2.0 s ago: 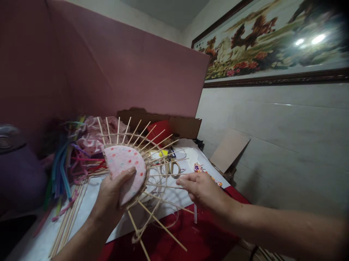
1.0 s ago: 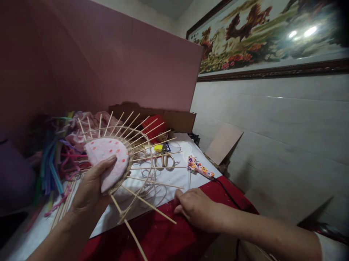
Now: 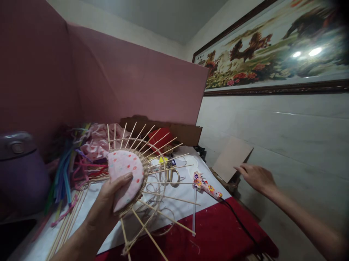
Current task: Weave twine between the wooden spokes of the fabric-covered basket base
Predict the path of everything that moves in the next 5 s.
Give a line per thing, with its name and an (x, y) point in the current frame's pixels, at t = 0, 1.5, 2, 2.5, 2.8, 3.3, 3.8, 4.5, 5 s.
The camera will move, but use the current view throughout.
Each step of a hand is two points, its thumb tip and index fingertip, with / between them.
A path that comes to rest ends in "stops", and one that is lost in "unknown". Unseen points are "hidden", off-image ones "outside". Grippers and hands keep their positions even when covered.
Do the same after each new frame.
fabric-covered basket base with wooden spokes: (130, 179) hidden hidden (141, 184) (141, 185) (140, 184) (139, 184) stops
tan twine: (161, 193) (177, 189) (180, 185) (184, 184) (185, 185) (183, 185) stops
right hand: (236, 167)/(240, 172) (181, 183)/(180, 183) (191, 180)/(183, 173) (186, 173)/(185, 170) (187, 172)/(185, 171) (189, 177)/(183, 173) (187, 177)/(181, 173) (186, 178)/(180, 170) (184, 177)/(179, 172)

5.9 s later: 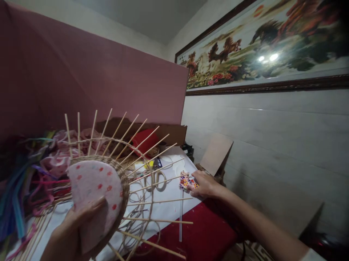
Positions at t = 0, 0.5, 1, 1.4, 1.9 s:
fabric-covered basket base with wooden spokes: (101, 197) (105, 197) (106, 197) (106, 195) (110, 197)
floral hot glue gun: (189, 183) (188, 180) (197, 171) (216, 158) (186, 179)
left hand: (110, 202)/(110, 185) (111, 201)/(114, 188) (111, 201)/(112, 186) (114, 197)/(118, 189) (115, 199)/(119, 193)
right hand: (190, 193)/(191, 180) (188, 189)/(188, 181) (194, 169)/(192, 171) (214, 164)/(208, 164) (180, 187)/(189, 216)

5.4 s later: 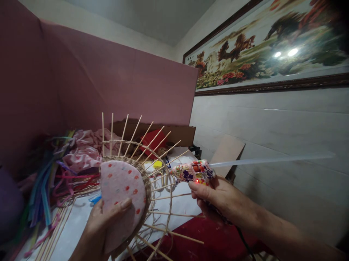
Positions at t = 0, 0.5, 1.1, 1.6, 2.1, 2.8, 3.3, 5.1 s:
fabric-covered basket base with wooden spokes: (128, 194) (127, 194) (127, 195) (127, 195) (127, 195) (128, 195) (115, 188) hidden
floral hot glue gun: (196, 174) (196, 174) (197, 174) (198, 173) (197, 174) (203, 166) (206, 172) (212, 192)
tan twine: (171, 197) (171, 197) (171, 197) (171, 197) (171, 197) (171, 197) (157, 196) (169, 188)
right hand: (189, 181)/(196, 199) (188, 182)/(196, 203) (189, 182)/(197, 205) (190, 182)/(198, 204) (189, 183)/(198, 205) (197, 175)/(200, 196) (208, 174)/(207, 172) (171, 174)/(168, 176)

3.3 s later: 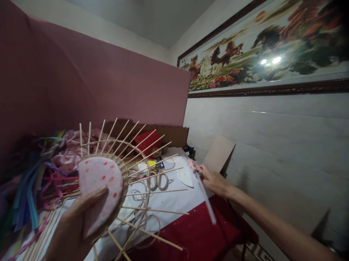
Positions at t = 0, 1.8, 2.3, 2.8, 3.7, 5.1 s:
fabric-covered basket base with wooden spokes: (106, 188) hidden hidden hidden (113, 196) (113, 196)
floral hot glue gun: (196, 171) (197, 188) stops
tan twine: (148, 194) (159, 186) stops
right hand: (197, 172)/(197, 170) (161, 173)/(158, 175) (160, 170)/(158, 173) (161, 170)/(159, 173) (161, 169)/(159, 173) (161, 168)/(159, 168)

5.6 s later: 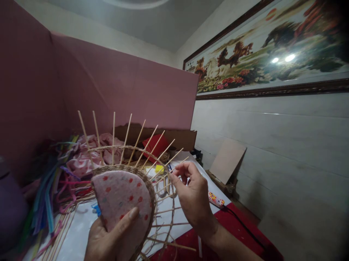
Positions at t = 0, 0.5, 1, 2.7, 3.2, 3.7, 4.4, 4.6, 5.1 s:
fabric-covered basket base with wooden spokes: (127, 204) (126, 205) (126, 204) hidden (126, 205) (130, 209) (135, 216) (133, 216) (131, 216)
tan twine: (173, 197) (174, 198) (174, 196) (175, 196) (175, 197) (176, 196) (170, 181) (169, 180) (168, 178)
left hand: (139, 208)/(133, 205) (139, 208)/(134, 204) (138, 206)/(132, 198) unknown

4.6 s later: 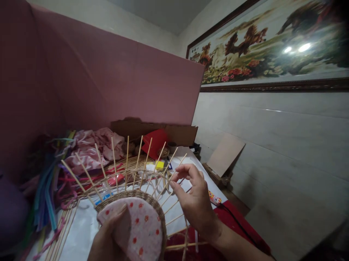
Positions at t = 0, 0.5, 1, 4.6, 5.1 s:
tan twine: (170, 184) (169, 182) (169, 182) (163, 181) (163, 180)
right hand: (175, 182)/(176, 173) (175, 181)/(175, 173) (176, 180)/(176, 172) (169, 190)/(163, 182) (169, 190)/(163, 181)

